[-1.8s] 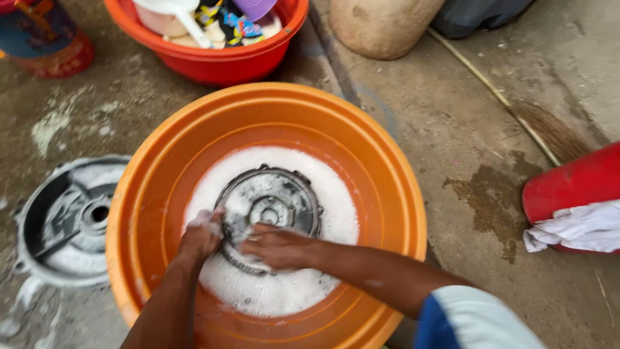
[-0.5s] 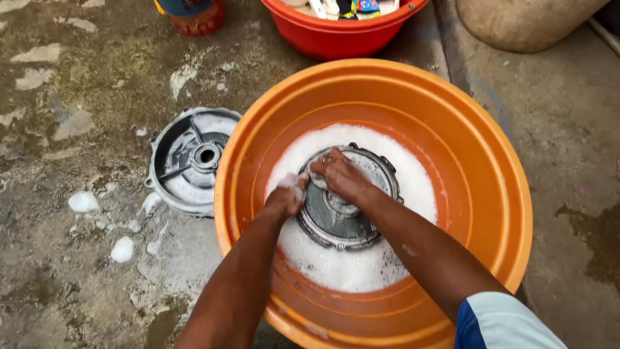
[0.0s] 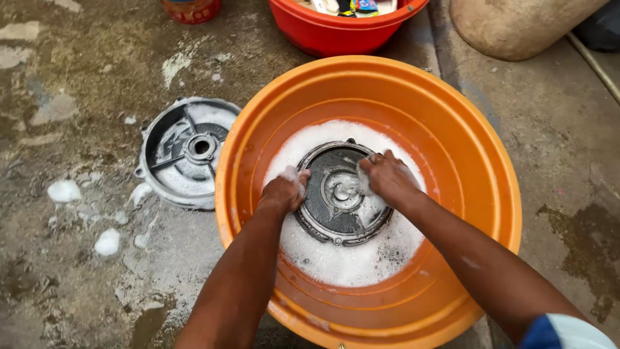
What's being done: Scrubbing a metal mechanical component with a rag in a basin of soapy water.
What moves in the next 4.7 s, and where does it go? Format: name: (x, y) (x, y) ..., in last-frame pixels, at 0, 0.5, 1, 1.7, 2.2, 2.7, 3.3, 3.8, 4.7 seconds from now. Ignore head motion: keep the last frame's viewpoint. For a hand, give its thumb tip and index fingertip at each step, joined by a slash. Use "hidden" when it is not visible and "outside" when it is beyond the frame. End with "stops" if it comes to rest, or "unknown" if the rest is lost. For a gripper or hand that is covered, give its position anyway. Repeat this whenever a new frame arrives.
soapy grey rag: (366, 178) (370, 198) (372, 176) (408, 201) (371, 200) (338, 163) (321, 165) (312, 185) (308, 189)
left hand: (309, 172)/(295, 181) (308, 174)/(296, 179) (313, 174)/(299, 182) (311, 170)/(297, 180) (308, 168)/(296, 177) (309, 173)/(298, 179) (304, 167)/(295, 176) (294, 155)/(294, 164) (294, 160)/(293, 165)
right hand: (374, 173)/(364, 174) (374, 200)/(365, 191) (385, 175)/(383, 163) (411, 229)/(410, 225) (384, 201)/(374, 189) (338, 176)/(346, 167) (328, 178)/(328, 174) (316, 188)/(318, 184) (315, 192)/(314, 189)

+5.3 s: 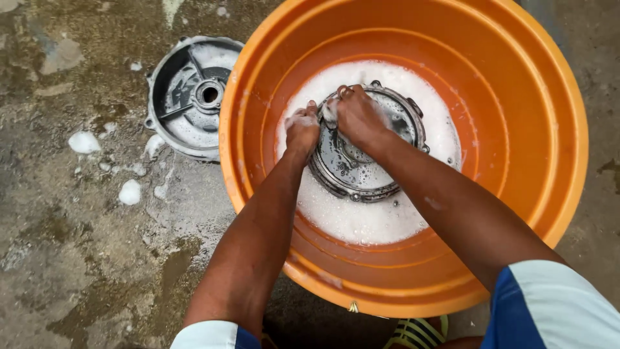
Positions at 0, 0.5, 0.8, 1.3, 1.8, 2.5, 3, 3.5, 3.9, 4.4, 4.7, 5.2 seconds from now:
soapy grey rag: (330, 111) (327, 156) (332, 109) (334, 157) (338, 147) (352, 125) (355, 126) (351, 161) (355, 151) (352, 132) (372, 121) (367, 117)
left hand: (311, 99)/(311, 113) (310, 95)/(314, 107) (320, 100)/(319, 107) (313, 88)/(321, 98) (308, 88)/(326, 103) (298, 97)/(318, 114) (321, 103)/(325, 114) (335, 113)/(321, 120) (327, 108)/(320, 116) (328, 109)/(325, 118) (331, 108)/(324, 118) (333, 112)/(325, 116)
right hand: (338, 111)/(343, 112) (336, 148)/(340, 155) (342, 109)/(344, 111) (333, 159)/(340, 165) (337, 146)/(343, 140) (348, 136)/(349, 130) (357, 140)/(353, 136) (359, 157)/(352, 155) (363, 154)/(360, 144) (362, 144)/(361, 140) (369, 131)/(375, 127) (370, 115)/(369, 119)

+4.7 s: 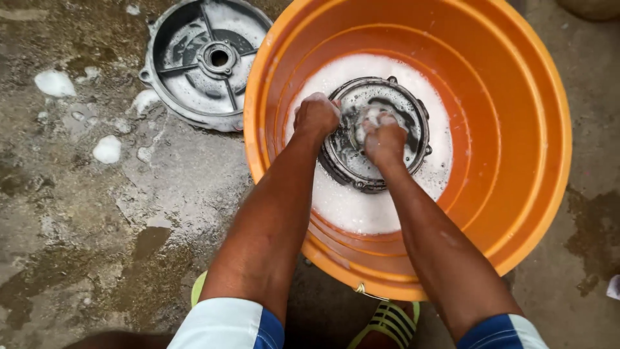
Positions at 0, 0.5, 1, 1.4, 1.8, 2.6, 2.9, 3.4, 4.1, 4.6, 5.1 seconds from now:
soapy grey rag: (371, 120) (370, 115) (365, 128) (363, 128) (369, 131) (367, 137) (365, 130) (369, 128) (362, 127) (376, 141) (378, 120)
left hand: (338, 100)/(326, 109) (338, 104)/(326, 107) (333, 99)/(325, 106) (339, 111)/(320, 99) (343, 110)/(322, 98) stops
right hand: (367, 130)/(373, 127) (374, 113)/(371, 118) (371, 132)/(376, 128) (363, 139)/(363, 135) (371, 134)/(370, 128) (365, 143)/(370, 141) (371, 132)/(372, 123) (373, 129)/(372, 128) (361, 130)/(368, 124) (386, 134)/(393, 140) (382, 119)/(385, 117)

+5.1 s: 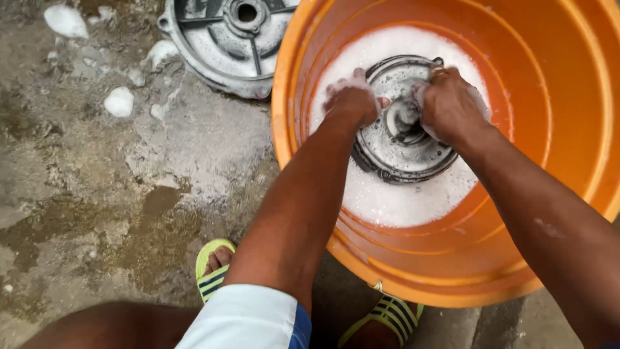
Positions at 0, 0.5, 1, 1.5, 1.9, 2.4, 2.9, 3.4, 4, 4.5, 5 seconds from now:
soapy grey rag: (420, 105) (421, 128) (422, 128) (418, 127) (420, 123) (424, 125) stops
right hand: (426, 104)/(428, 103) (428, 140)/(425, 129) (445, 121)/(436, 126) (443, 122)/(440, 116) (431, 141)/(432, 131) (447, 124)/(453, 119) (447, 117)/(442, 122) (443, 124)/(439, 112) (439, 123)/(435, 115) (440, 118)/(439, 117) (434, 123)/(438, 116)

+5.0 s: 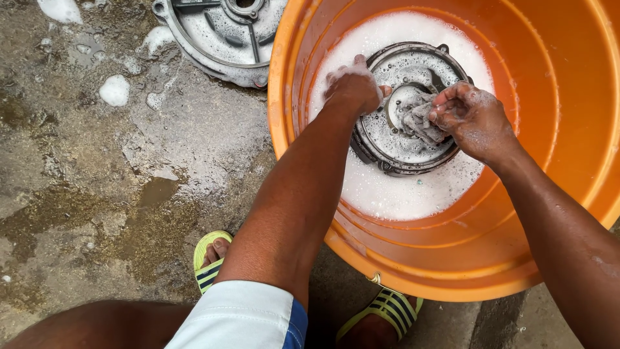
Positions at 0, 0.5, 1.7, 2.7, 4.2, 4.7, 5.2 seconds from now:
soapy grey rag: (424, 121) (421, 120) (432, 114) (434, 108) (430, 113) stops
left hand: (389, 85)/(361, 65) (389, 85)/(361, 66) (443, 93)/(436, 93) (456, 82)/(443, 93) (451, 96)/(451, 97) (448, 95)/(447, 97) (453, 93)/(453, 94)
right hand: (436, 116)/(439, 109) (439, 107)/(432, 110) (456, 103)/(470, 87) (469, 97)/(475, 90) (467, 93)/(474, 86) (459, 95)/(466, 92) (464, 91)/(471, 90)

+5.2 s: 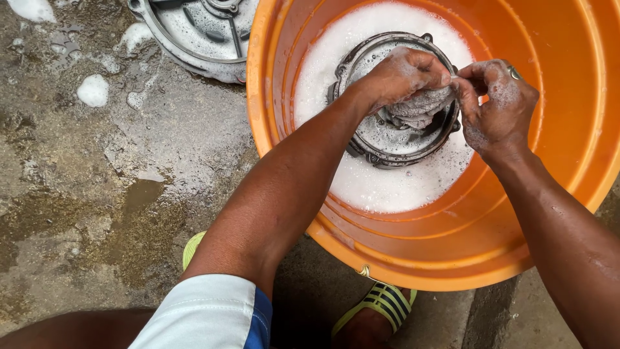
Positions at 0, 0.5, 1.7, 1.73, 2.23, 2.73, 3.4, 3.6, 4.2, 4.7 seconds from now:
soapy grey rag: (423, 105) (423, 101) (424, 107) (424, 107) (426, 108) (433, 103) (437, 109) (417, 104) (419, 98) (449, 85)
left hand: (447, 84)/(447, 85) (450, 79)/(451, 78) (448, 87)/(443, 90) (448, 88)/(444, 90) (444, 89)/(444, 91) (420, 97)/(418, 98) (429, 101)/(422, 100) (425, 78)/(423, 82) (386, 62)/(367, 41) (380, 62)/(368, 35)
right hand: (458, 82)/(465, 80) (456, 78)/(465, 80) (462, 90)/(465, 84) (463, 91)/(465, 85) (477, 84)/(478, 81) outside outside (446, 104)/(460, 58) (435, 74)/(436, 82) (471, 74)/(465, 75)

